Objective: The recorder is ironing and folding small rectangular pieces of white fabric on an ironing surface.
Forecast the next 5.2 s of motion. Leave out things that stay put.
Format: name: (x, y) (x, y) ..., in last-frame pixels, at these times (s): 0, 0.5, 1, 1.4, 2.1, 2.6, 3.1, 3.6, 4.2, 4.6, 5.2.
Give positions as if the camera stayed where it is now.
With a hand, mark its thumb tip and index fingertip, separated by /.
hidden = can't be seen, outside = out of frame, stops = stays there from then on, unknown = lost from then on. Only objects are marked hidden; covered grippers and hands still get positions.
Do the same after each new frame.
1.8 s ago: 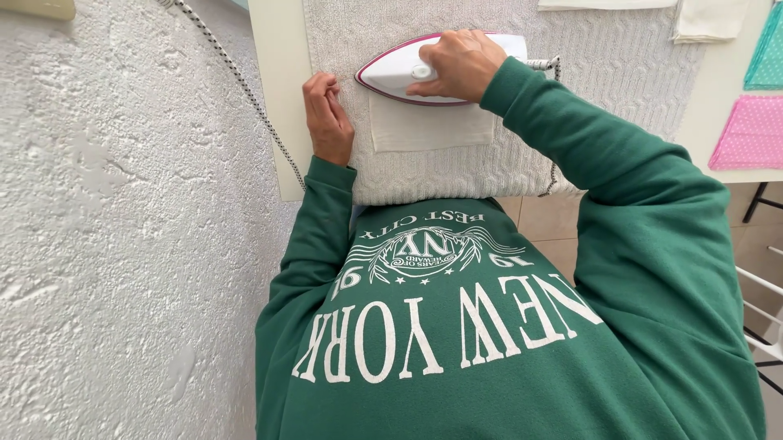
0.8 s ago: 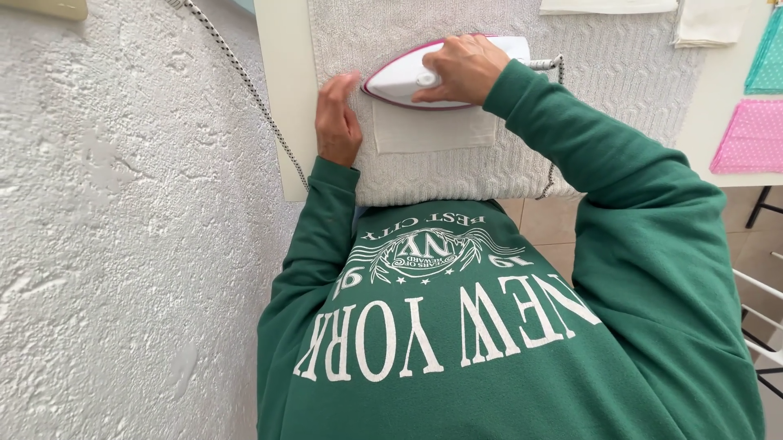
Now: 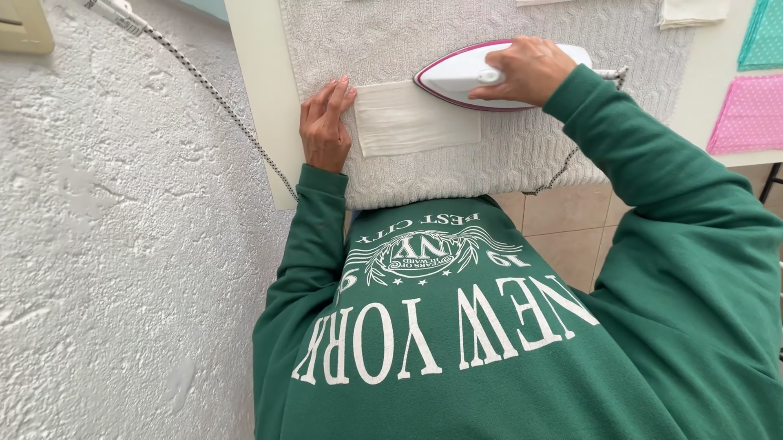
white and pink iron: (502, 75) (541, 76) (574, 74) (525, 78) (447, 76) (431, 77) (457, 78) (529, 95) (581, 117) (593, 121) (593, 121)
white fabric rectangle: (417, 115) (417, 115) (417, 115) (417, 115) (417, 115) (417, 115) (417, 115) (417, 115) (410, 125) (421, 127) (440, 54)
left hand: (335, 109)/(350, 85) (336, 109)/(351, 85) (334, 111)/(349, 84) (335, 110)/(351, 86) (326, 113)/(328, 81) (321, 123)/(316, 79) (335, 112)/(349, 85) (347, 111)/(361, 72) (462, 91)/(462, 81) (471, 96)/(471, 87) (364, 37)/(345, 7)
right hand: (474, 93)/(503, 72) (516, 90)/(547, 70) (546, 82)/(580, 63) (497, 95)/(533, 76) (413, 96)/(439, 72) (396, 98)/(422, 73) (424, 96)/(453, 74) (502, 94)/(538, 81) (586, 104)/(623, 88) (503, 143)/(519, 110) (542, 82)/(468, 64)

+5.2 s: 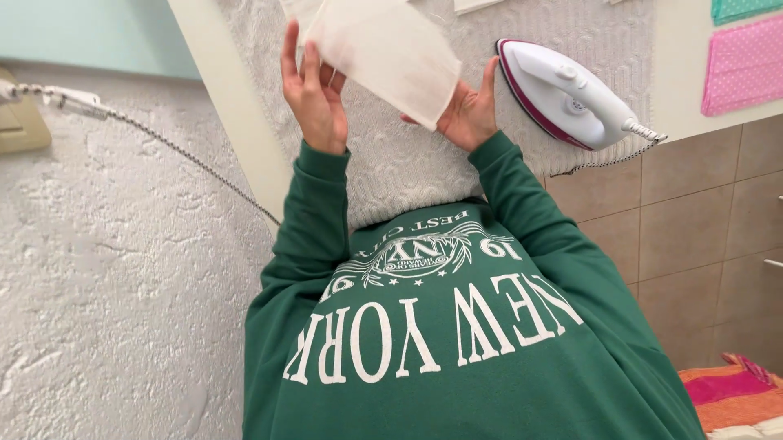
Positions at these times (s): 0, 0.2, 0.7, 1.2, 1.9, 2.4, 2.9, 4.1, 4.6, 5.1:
white and pink iron: (565, 95) (565, 95) (565, 95) (565, 95) (565, 95) (565, 95) (565, 95) (558, 90) (516, 86) (501, 74)
white fabric rectangle: (385, 55) (371, 90) (379, 110) (381, 121) (378, 114) (379, 111) (371, 112) stops
left hand: (312, 52)/(293, 29) (313, 114)/(294, 102) (341, 147)/(315, 130) (336, 112)/(311, 91) (323, 103)/(322, 96) (318, 109)/(322, 94) (435, 110)/(416, 68) (430, 108)/(418, 70) (431, 110)/(419, 70) (372, 90)/(378, 71)
right hand: (497, 64)/(425, 60) (447, 80)/(423, 81) (436, 129)/(449, 104) (433, 82)/(444, 54) (433, 67)/(434, 62) (435, 69)/(433, 65) (433, 70)/(429, 68) (551, 88)/(580, 65) (491, 94)/(526, 71) (482, 89)/(511, 64)

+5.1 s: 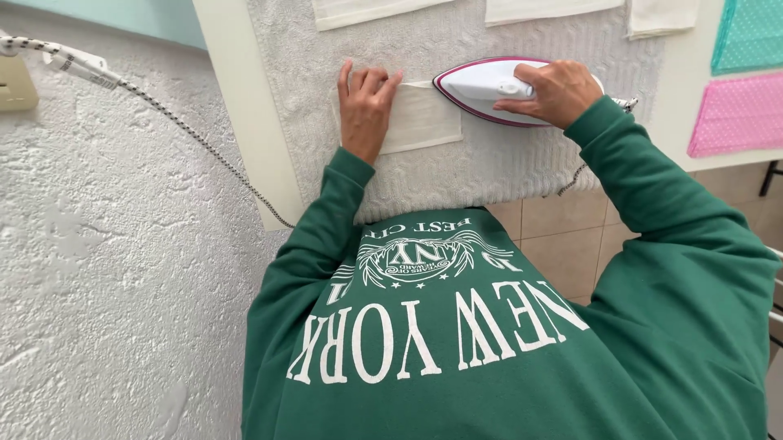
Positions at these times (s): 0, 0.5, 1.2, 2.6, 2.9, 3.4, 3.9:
white and pink iron: (517, 92) (497, 78) (475, 71) (446, 69) (436, 68) (420, 71) (410, 70)
left hand: (388, 92)/(398, 73) (385, 92)/(393, 80) (371, 95)/(378, 81) (336, 100)/(337, 89) (335, 99)/(336, 91) (320, 107)/(328, 101) (369, 248)/(391, 245)
right hand: (499, 104)/(529, 83) (476, 94)/(506, 69) (456, 90)/(481, 60) (423, 90)/(446, 61) (415, 91)/(435, 59) (395, 93)/(417, 64) (385, 94)/(407, 66)

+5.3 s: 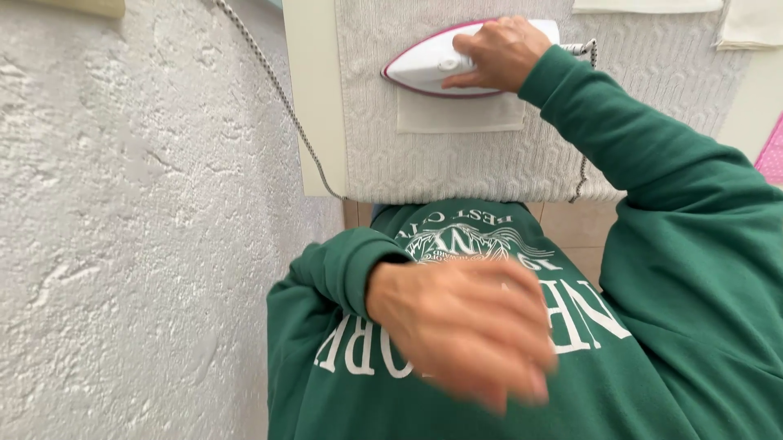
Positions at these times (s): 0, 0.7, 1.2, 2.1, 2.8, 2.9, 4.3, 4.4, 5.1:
white and pink iron: (470, 59) (505, 58) (543, 71) (567, 82) (514, 68) (512, 67) (552, 89) (565, 97) (597, 96)
white fabric rectangle: (459, 109) (459, 109) (459, 109) (459, 109) (459, 109) (459, 109) (459, 109) (459, 109) (465, 83)
left hand: (501, 391)/(529, 373) (410, 93)/(393, 53) (418, 100)/(398, 59) (415, 68)/(401, 59) (400, 61)/(398, 51) (397, 60)/(396, 51) (398, 68)/(385, 56) (397, 68)/(386, 58) (420, 63)/(412, 57)
right hand: (444, 77)/(469, 47) (484, 68)/(516, 43) (534, 68)/(574, 53) (562, 83)/(597, 64) (503, 76)/(532, 51) (500, 76)/(529, 50) (543, 84)/(581, 73) (559, 88)/(596, 77) (476, 75)/(461, 39)

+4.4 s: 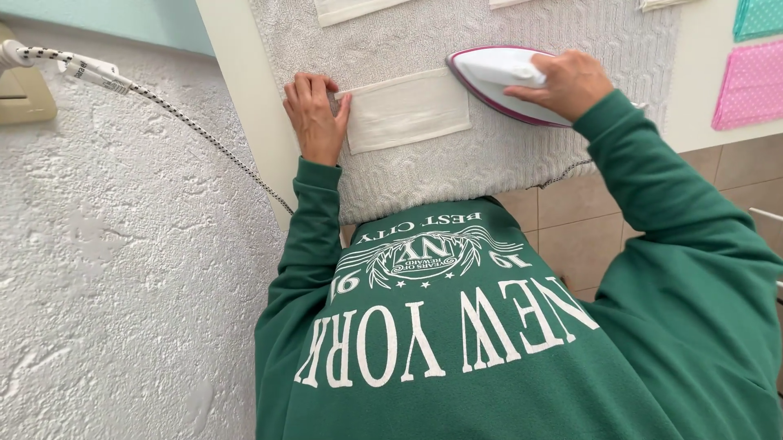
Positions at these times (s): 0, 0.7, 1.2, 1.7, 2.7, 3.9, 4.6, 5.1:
white and pink iron: (529, 86) (562, 81) stops
white fabric rectangle: (406, 110) (408, 101) outside outside outside stops
white fabric rectangle: (664, 4) (664, 4) (664, 4) (664, 4) (664, 4) outside outside outside
left hand: (346, 96)/(332, 89) (358, 94)/(349, 91) outside outside outside outside outside (709, 23)/(706, 4)
right hand: (508, 87)/(544, 70) (424, 89)/(400, 59) outside outside outside outside outside outside

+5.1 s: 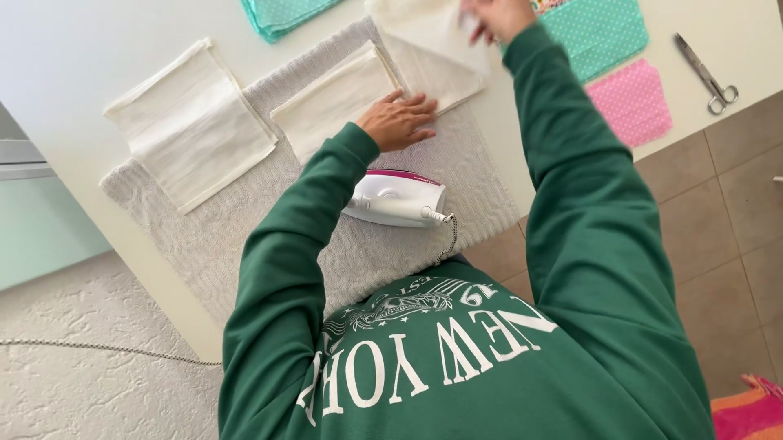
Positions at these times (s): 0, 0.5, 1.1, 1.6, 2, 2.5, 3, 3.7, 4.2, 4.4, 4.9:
white fabric rectangle: (428, 27) (390, 10) (221, 273) (211, 281) (210, 280) (208, 277) (209, 272) stops
left hand: (432, 134)/(435, 116) (411, 51)/outside (202, 265)/(193, 260) (202, 306)/(211, 304) (182, 286)/(164, 273) (173, 275)/(166, 275) (168, 273)/(161, 270) (202, 267)/(192, 244) (267, 248)/(244, 225) (268, 250)/(244, 226) (276, 244)/(251, 221)
right hand: (457, 18)/(455, 12) (370, 14)/(388, 6) (256, 215)/(249, 208) (280, 254)/(271, 266) (263, 229)/(242, 217) (261, 224)/(252, 219) (260, 214)/(254, 213) (251, 223)/(245, 224) (252, 220)/(242, 219) (251, 221)/(241, 220) (259, 222)/(245, 219)

